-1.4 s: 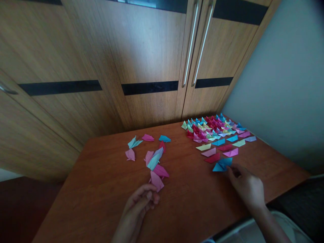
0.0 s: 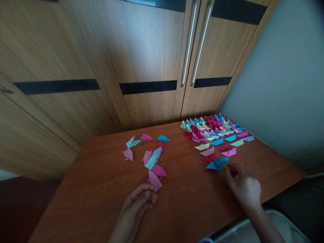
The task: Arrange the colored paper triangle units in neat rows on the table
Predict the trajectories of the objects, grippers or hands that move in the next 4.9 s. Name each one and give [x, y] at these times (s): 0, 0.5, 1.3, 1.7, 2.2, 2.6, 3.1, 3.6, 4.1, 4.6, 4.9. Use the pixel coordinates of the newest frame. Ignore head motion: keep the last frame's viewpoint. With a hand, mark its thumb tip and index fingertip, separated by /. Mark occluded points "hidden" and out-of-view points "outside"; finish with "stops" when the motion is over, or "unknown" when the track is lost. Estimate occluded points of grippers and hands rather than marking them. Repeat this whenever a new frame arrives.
magenta paper crane: [159, 171] [159, 172] [163, 174] [165, 171] [165, 169] [166, 171] [164, 171] [165, 173] [161, 176] [159, 179] [161, 181]
light pink folded paper crane: [154, 181] [155, 183] [145, 186] [143, 185] [138, 181] stops
left hand: [151, 192]/[155, 192] [154, 183]/[153, 170] [146, 189]/[147, 172] [157, 184]/[158, 164] [170, 175]/[170, 161] [160, 169]/[166, 160] [158, 175]/[163, 163] [161, 178]/[165, 166] [161, 187]/[169, 169] [159, 180]/[165, 180] [158, 182]/[163, 184]
right hand: [225, 168]/[228, 167] [168, 179]/[166, 168] [170, 179]/[166, 176] [173, 177]/[165, 171] [169, 170]/[167, 171] [169, 170]/[165, 172] [171, 170]/[170, 175] [171, 171]/[166, 173] [168, 175]/[164, 177] [167, 180]/[163, 180] [167, 181]/[162, 182]

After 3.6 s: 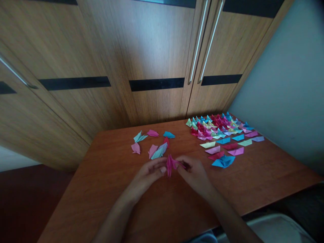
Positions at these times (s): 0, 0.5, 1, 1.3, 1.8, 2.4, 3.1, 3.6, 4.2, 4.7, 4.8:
magenta paper crane: [171, 165] [167, 167] [165, 170] [166, 172] [165, 179] [169, 183] [173, 186] [174, 190] [173, 175] [171, 177] [171, 179]
left hand: [167, 169]/[171, 160] [166, 178]/[174, 162] [165, 172]/[170, 172] [163, 173]/[168, 176] [163, 181]/[166, 186] [166, 182]/[164, 190] [156, 192]/[158, 198] [151, 196]/[157, 199] [167, 183]/[166, 193] [163, 181]/[168, 181] [167, 183]/[171, 186]
right hand: [176, 164]/[171, 166] [174, 167]/[169, 169] [172, 172]/[168, 172] [172, 173]/[167, 173] [172, 180]/[170, 184] [175, 184]/[174, 190] [194, 182]/[187, 188] [198, 181]/[187, 193] [188, 173]/[183, 162] [180, 179]/[178, 185] [178, 180]/[179, 188]

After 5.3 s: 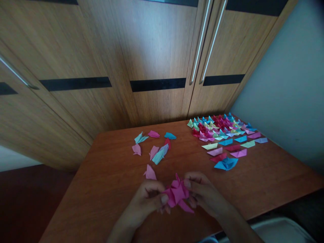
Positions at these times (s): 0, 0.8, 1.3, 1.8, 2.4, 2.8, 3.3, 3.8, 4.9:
magenta paper crane: [177, 193] [174, 188] [175, 185] [174, 179] [174, 182] [191, 176] [253, 166] [249, 159] [249, 157]
left hand: [168, 198]/[168, 207] [166, 190]/[164, 201] [168, 182]/[162, 199] [167, 177]/[160, 195] [171, 180]/[165, 197] [171, 187]/[168, 194] [171, 188]/[170, 195] [171, 186]/[169, 195] [163, 180]/[164, 187]
right hand: [183, 183]/[187, 195] [180, 176]/[183, 188] [184, 172]/[188, 185] [186, 174]/[183, 168] [180, 185]/[178, 189] [197, 184]/[198, 187] [259, 173]/[261, 171] [254, 163]/[256, 164] [259, 158]/[260, 155]

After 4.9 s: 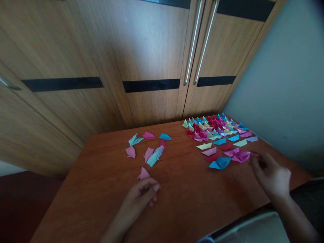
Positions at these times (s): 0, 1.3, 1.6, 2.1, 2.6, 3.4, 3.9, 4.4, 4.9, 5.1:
mint green paper crane: [154, 159] [150, 161] [152, 158] [164, 173] [168, 168] [164, 171] [163, 170] [167, 172] [165, 177] [166, 178]
left hand: [158, 184]/[158, 191] [149, 164]/[154, 156] [152, 162]/[155, 154] [163, 174]/[163, 165] [156, 166]/[158, 169] [163, 176]/[169, 171] [161, 176]/[167, 175] [163, 177]/[168, 178] [162, 181]/[168, 181] [163, 181]/[168, 185]
right hand: [251, 157]/[251, 154] [174, 171]/[169, 171] [174, 171]/[170, 172] [172, 169]/[166, 163] [173, 170]/[168, 171] [171, 174]/[167, 171] [172, 177]/[165, 170] [174, 175]/[167, 169] [173, 180]/[166, 177] [172, 178]/[165, 176]

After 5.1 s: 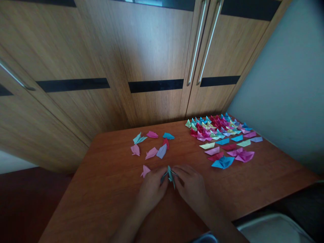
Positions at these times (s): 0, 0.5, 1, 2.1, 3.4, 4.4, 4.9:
mint green paper crane: [170, 174] [171, 179] [171, 181] [169, 171] [171, 177] [171, 172] [172, 178]
left hand: [167, 178]/[172, 181] [168, 179]/[169, 189] [167, 181]/[167, 192] [165, 172]/[164, 182] [161, 181]/[161, 188] [163, 172]/[162, 180] [168, 178]/[169, 183]
right hand: [176, 175]/[169, 173] [174, 176]/[174, 182] [178, 176]/[177, 182] [177, 169]/[174, 174] [180, 168]/[181, 175] [177, 169]/[174, 169] [177, 175]/[174, 182]

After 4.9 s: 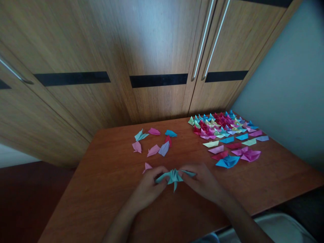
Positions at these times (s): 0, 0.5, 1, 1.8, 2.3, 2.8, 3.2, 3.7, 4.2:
mint green paper crane: [175, 177] [172, 169] [174, 179] [173, 182] [173, 183] [171, 174] [173, 172] [174, 175] [178, 181]
left hand: [171, 177]/[172, 182] [168, 168]/[172, 175] [169, 177]/[168, 187] [159, 181]/[161, 190] [153, 191]/[157, 196] [164, 183]/[165, 192] [163, 180]/[167, 188] [169, 177]/[167, 188] [169, 178]/[165, 192]
right hand: [180, 174]/[177, 181] [179, 167]/[175, 173] [182, 173]/[182, 183] [190, 171]/[190, 185] [197, 173]/[194, 186] [184, 170]/[182, 176] [182, 169]/[179, 174] [179, 172]/[186, 180] [184, 168]/[191, 183]

